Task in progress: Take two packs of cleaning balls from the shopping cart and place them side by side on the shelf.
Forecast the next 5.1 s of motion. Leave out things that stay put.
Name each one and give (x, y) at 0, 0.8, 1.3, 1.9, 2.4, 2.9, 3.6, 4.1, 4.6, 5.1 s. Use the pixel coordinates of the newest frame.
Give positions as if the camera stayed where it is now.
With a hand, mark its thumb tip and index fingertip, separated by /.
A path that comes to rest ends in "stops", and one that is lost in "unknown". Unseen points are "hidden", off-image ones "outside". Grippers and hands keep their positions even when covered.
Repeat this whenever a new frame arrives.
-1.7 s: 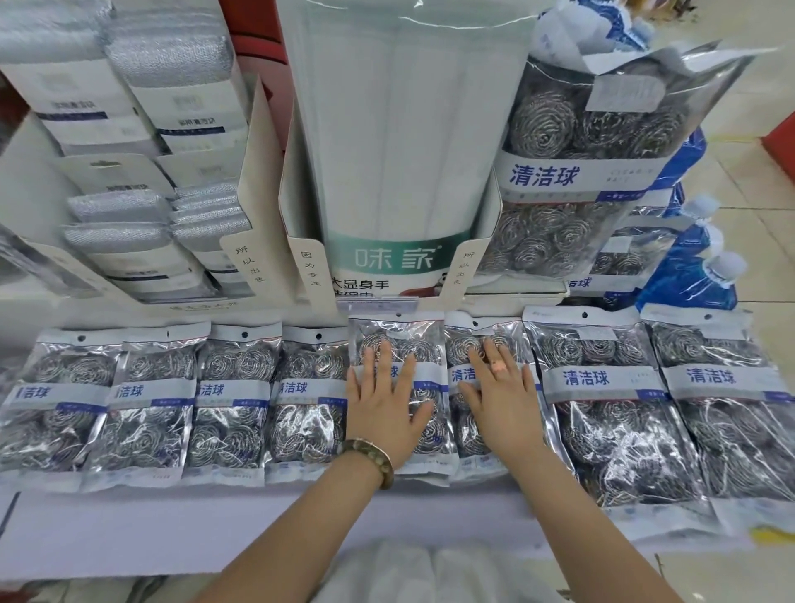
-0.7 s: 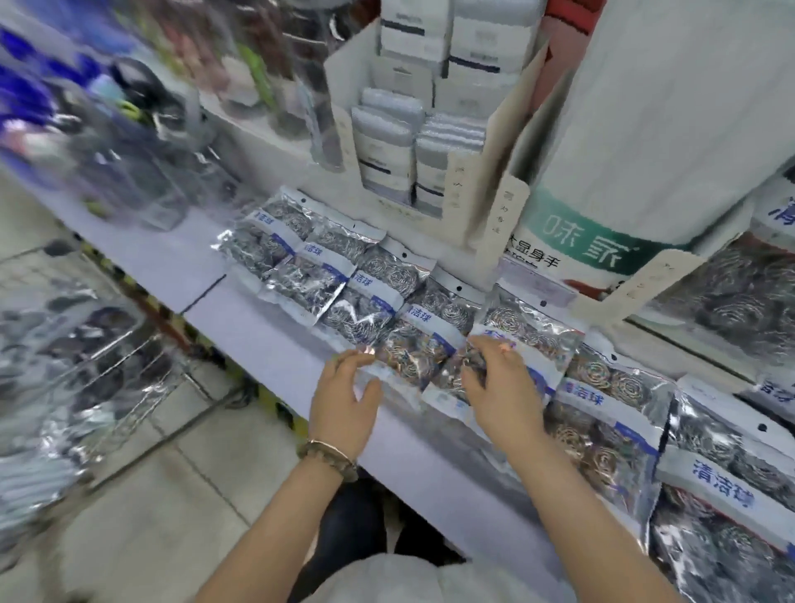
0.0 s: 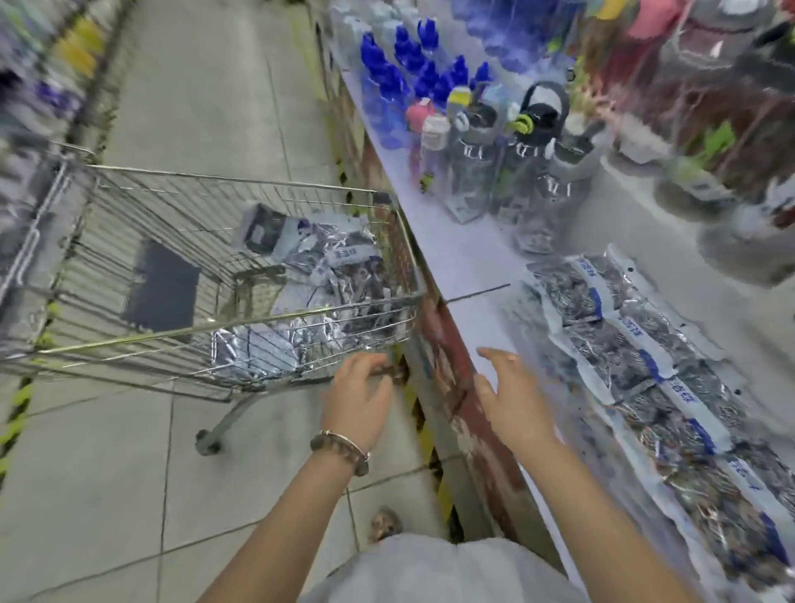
large pack of steel cleaning balls: (317, 255) (317, 255) (317, 255) (308, 268) (290, 263) (258, 232) (285, 196) (381, 235) (520, 360) outside
large pack of steel cleaning balls: (358, 274) (358, 274) (358, 274) (361, 274) (346, 263) (344, 206) (374, 189) (460, 281) (622, 543) outside
left hand: (383, 375)/(391, 357) (275, 279)/(276, 272) (297, 268)/(288, 274) (329, 257)/(325, 298) (299, 268)/(297, 286) (238, 240)/(244, 249) (262, 182)/(257, 195) (369, 209)/(365, 219) (515, 318)/(494, 329) outside
right hand: (479, 369)/(477, 343) (338, 257)/(338, 246) (347, 251)/(351, 249) (359, 268)/(381, 268) (356, 260)/(362, 257) (352, 205)/(369, 206) (400, 189)/(405, 196) (491, 290)/(508, 292) (664, 597)/(668, 592) outside

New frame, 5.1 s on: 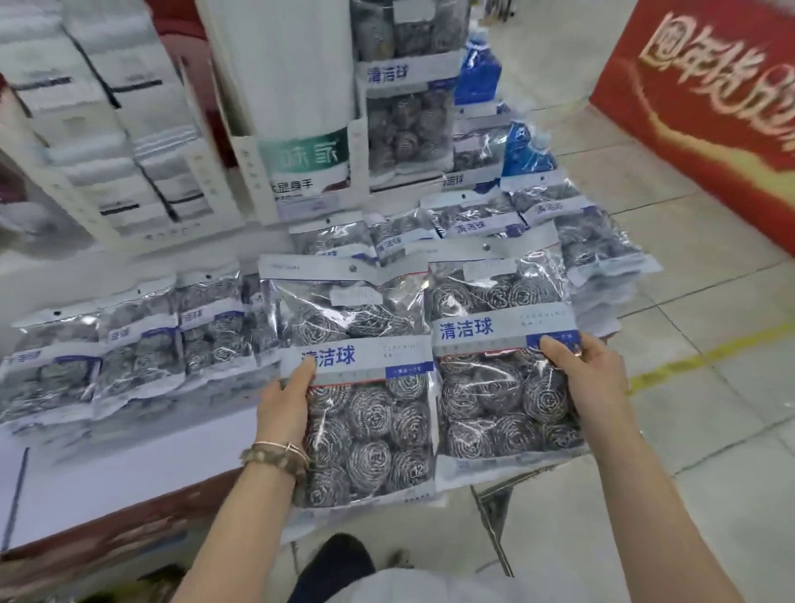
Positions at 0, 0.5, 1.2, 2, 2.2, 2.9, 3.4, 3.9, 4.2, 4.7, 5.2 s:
large pack of steel cleaning balls: (356, 375) (452, 286) (489, 228) (486, 243) (497, 235) (499, 226) (499, 226) (499, 226) (499, 226) (499, 226) hidden
large pack of steel cleaning balls: (503, 354) (580, 279) (597, 196) (577, 215) (578, 215) (585, 194) (585, 194) (585, 194) hidden hidden hidden
left hand: (312, 354)/(312, 364) (422, 251)/(415, 275) (463, 200)/(458, 227) (466, 205)/(450, 230) (477, 204)/(445, 193) (542, 207)/(502, 199) (533, 217)/(507, 206) (481, 266)/(477, 256) (397, 415)/(390, 402) outside outside
right hand: (539, 338)/(541, 331) (609, 259)/(610, 255) (619, 164)/(617, 164) (592, 193)/(598, 181) (592, 193)/(598, 177) (562, 198)/(551, 188) (557, 200)/(546, 188) (505, 251)/(480, 239) (424, 360)/(386, 356) outside outside

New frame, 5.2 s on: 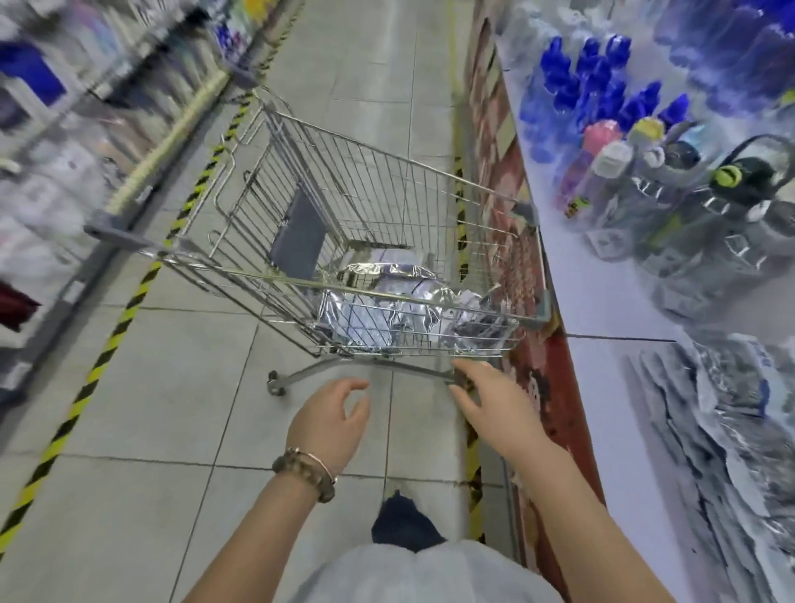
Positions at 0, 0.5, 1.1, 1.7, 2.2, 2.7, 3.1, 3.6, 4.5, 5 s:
large pack of steel cleaning balls: (358, 321) (358, 321) (358, 321) (362, 315) (368, 250) (381, 264) (362, 261) (350, 275) (338, 235) (376, 209)
large pack of steel cleaning balls: (385, 270) (385, 270) (385, 270) (385, 270) (385, 270) (385, 270) (385, 270) (392, 263) (414, 225) (472, 233)
left hand: (363, 391)/(369, 377) (342, 252)/(345, 249) (339, 275)/(343, 277) (356, 288)/(347, 290) (344, 237)/(353, 233) (359, 213)/(347, 179) (355, 244)/(342, 247) (342, 257)/(330, 254) (327, 224)/(318, 222) (364, 198)/(363, 186)
right hand: (453, 382)/(449, 354) (411, 269)/(411, 257) (392, 270)/(394, 273) (396, 296)/(396, 301) (411, 238)/(413, 244) (391, 244)/(386, 246) (377, 239)/(383, 242) (402, 278)/(387, 256) (425, 225)/(427, 215) (476, 243)/(481, 235)

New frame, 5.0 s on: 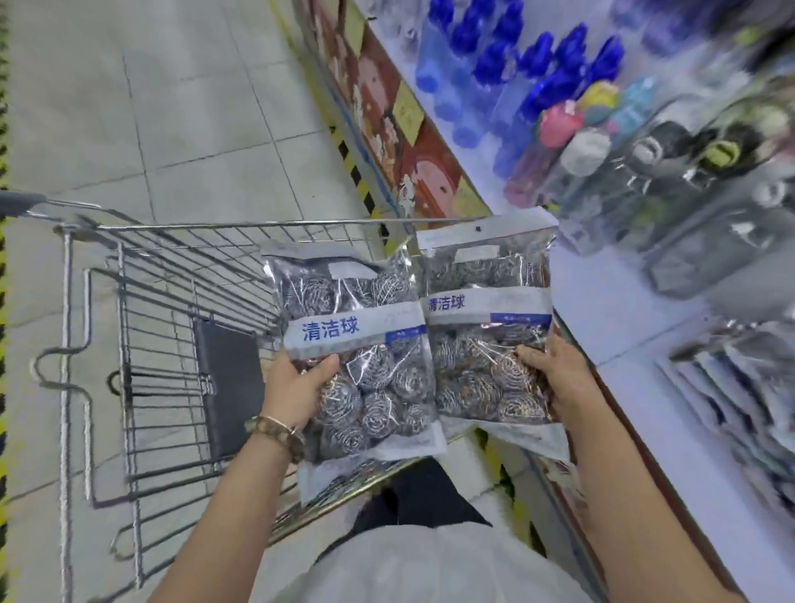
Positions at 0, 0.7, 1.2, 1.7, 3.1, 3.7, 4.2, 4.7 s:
large pack of steel cleaning balls: (360, 361) (610, 473) outside outside outside outside outside outside
large pack of steel cleaning balls: (491, 329) outside outside outside outside outside outside outside
left hand: (339, 358)/(327, 336) (600, 458)/(614, 435) outside outside outside outside outside outside
right hand: (511, 352)/(512, 337) outside outside unknown

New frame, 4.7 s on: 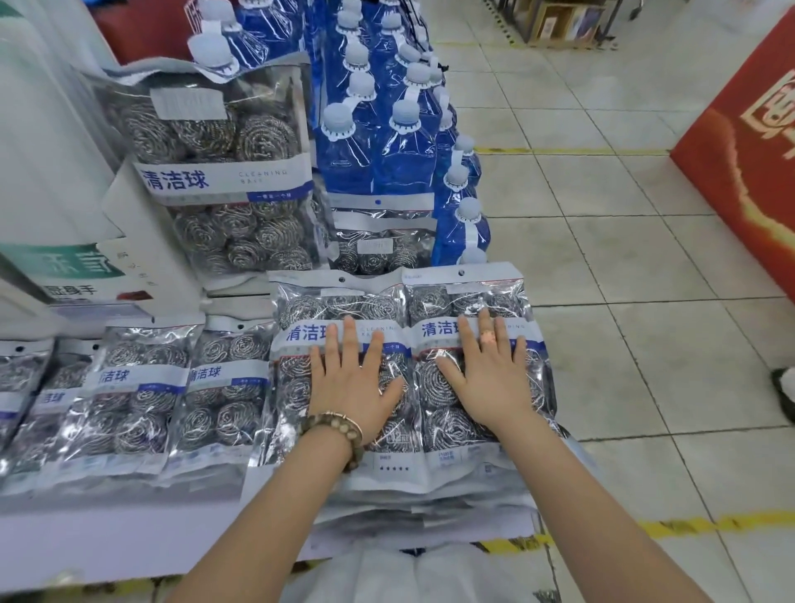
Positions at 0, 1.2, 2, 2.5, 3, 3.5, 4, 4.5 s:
left hand: (400, 371)/(376, 323) outside outside outside outside outside outside outside
right hand: (439, 352)/(463, 312) outside outside outside outside outside outside outside

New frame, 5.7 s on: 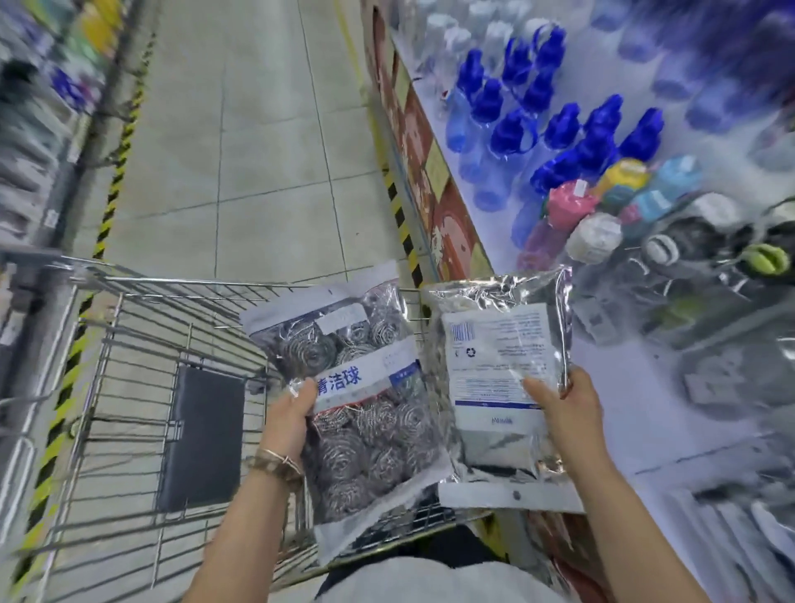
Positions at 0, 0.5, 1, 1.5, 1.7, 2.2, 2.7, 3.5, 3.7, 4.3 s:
large pack of steel cleaning balls: (354, 404) (443, 485) outside outside outside hidden hidden hidden hidden hidden
large pack of steel cleaning balls: (503, 385) (635, 579) outside hidden hidden hidden hidden hidden hidden hidden
left hand: (317, 374)/(324, 395) (417, 425)/(418, 455) outside outside unknown
right hand: (526, 376)/(544, 366) (687, 590)/(716, 590) outside unknown

